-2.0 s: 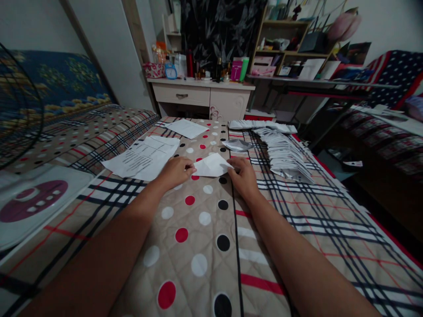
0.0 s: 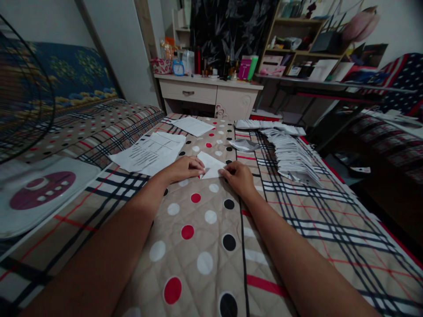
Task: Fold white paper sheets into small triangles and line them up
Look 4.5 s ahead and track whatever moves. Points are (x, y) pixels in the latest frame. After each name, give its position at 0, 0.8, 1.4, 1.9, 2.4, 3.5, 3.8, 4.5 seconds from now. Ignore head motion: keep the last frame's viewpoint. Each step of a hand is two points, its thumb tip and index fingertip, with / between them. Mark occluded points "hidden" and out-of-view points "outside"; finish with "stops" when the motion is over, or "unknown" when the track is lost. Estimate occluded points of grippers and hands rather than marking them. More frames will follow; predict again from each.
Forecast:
white folded paper sheet: (211, 166) (215, 164) (214, 165) (218, 182) (219, 203) (218, 205) (220, 202) (226, 192)
left hand: (203, 173)/(204, 175) (206, 175)/(207, 169) (208, 175)/(208, 171) (209, 171)/(208, 171) (213, 210)/(215, 185) (213, 204)/(209, 198) (212, 206)/(209, 189) (207, 190)/(214, 193)
right hand: (221, 170)/(223, 172) (199, 193)/(209, 170) (222, 171)/(231, 158) (227, 184)/(229, 172) (230, 206)/(230, 189) (229, 205)/(232, 193) (228, 208)/(234, 192) (247, 202)/(238, 202)

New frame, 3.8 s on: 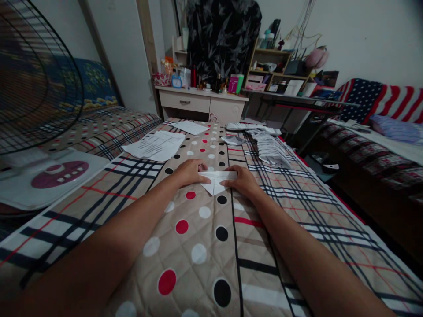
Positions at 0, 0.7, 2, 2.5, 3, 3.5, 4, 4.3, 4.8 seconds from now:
white folded paper sheet: (215, 180) (220, 171) (217, 170) (217, 171) (220, 170) (220, 167) (220, 168) (218, 167) (217, 165)
left hand: (209, 183)/(206, 171) (204, 170)/(210, 173) (206, 170)/(199, 172) (201, 170)/(202, 168) (212, 176)/(215, 172) (213, 171)/(215, 172) (215, 167)/(215, 170) (210, 164)/(207, 165) (203, 155)/(199, 158)
right hand: (222, 183)/(226, 173) (236, 179)/(229, 178) (231, 173)/(234, 173) (237, 174)/(235, 173) (236, 180)/(230, 174) (224, 174)/(224, 172) (225, 169)/(225, 172) (232, 166)/(232, 170) (232, 166)/(232, 171)

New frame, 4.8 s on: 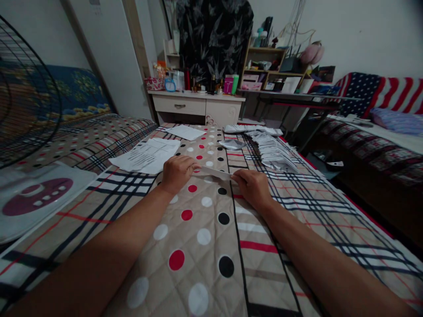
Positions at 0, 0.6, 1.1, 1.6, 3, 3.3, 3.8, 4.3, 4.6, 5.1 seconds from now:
white folded paper sheet: (215, 174) (217, 166) (216, 167) (222, 174) (219, 179) (222, 182) (224, 188) (223, 192) (225, 190) (225, 187)
left hand: (200, 164)/(196, 168) (216, 164)/(213, 169) (221, 171)/(220, 174) (219, 180)/(221, 169) (223, 186)/(218, 186) (226, 185)/(220, 182) (225, 177)/(218, 188) (224, 175)/(222, 183) (226, 174)/(222, 183) (227, 193)/(224, 182)
right hand: (232, 176)/(232, 180) (231, 176)/(231, 180) (222, 183)/(224, 186) (221, 178)/(225, 167) (225, 184)/(226, 186) (227, 178)/(227, 189) (226, 176)/(229, 184) (226, 176)/(228, 183) (228, 174)/(228, 181) (229, 174)/(229, 180)

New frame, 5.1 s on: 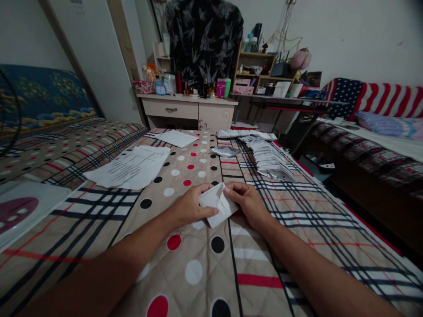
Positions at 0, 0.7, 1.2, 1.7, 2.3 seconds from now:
left hand: (221, 212)/(218, 197) (217, 190)/(218, 193) (220, 190)/(218, 202) (219, 193)/(215, 198) (220, 195)/(217, 193)
right hand: (222, 190)/(223, 195) (220, 192)/(229, 197) (217, 195)/(227, 202) (215, 196)/(218, 199) (221, 189)/(220, 197)

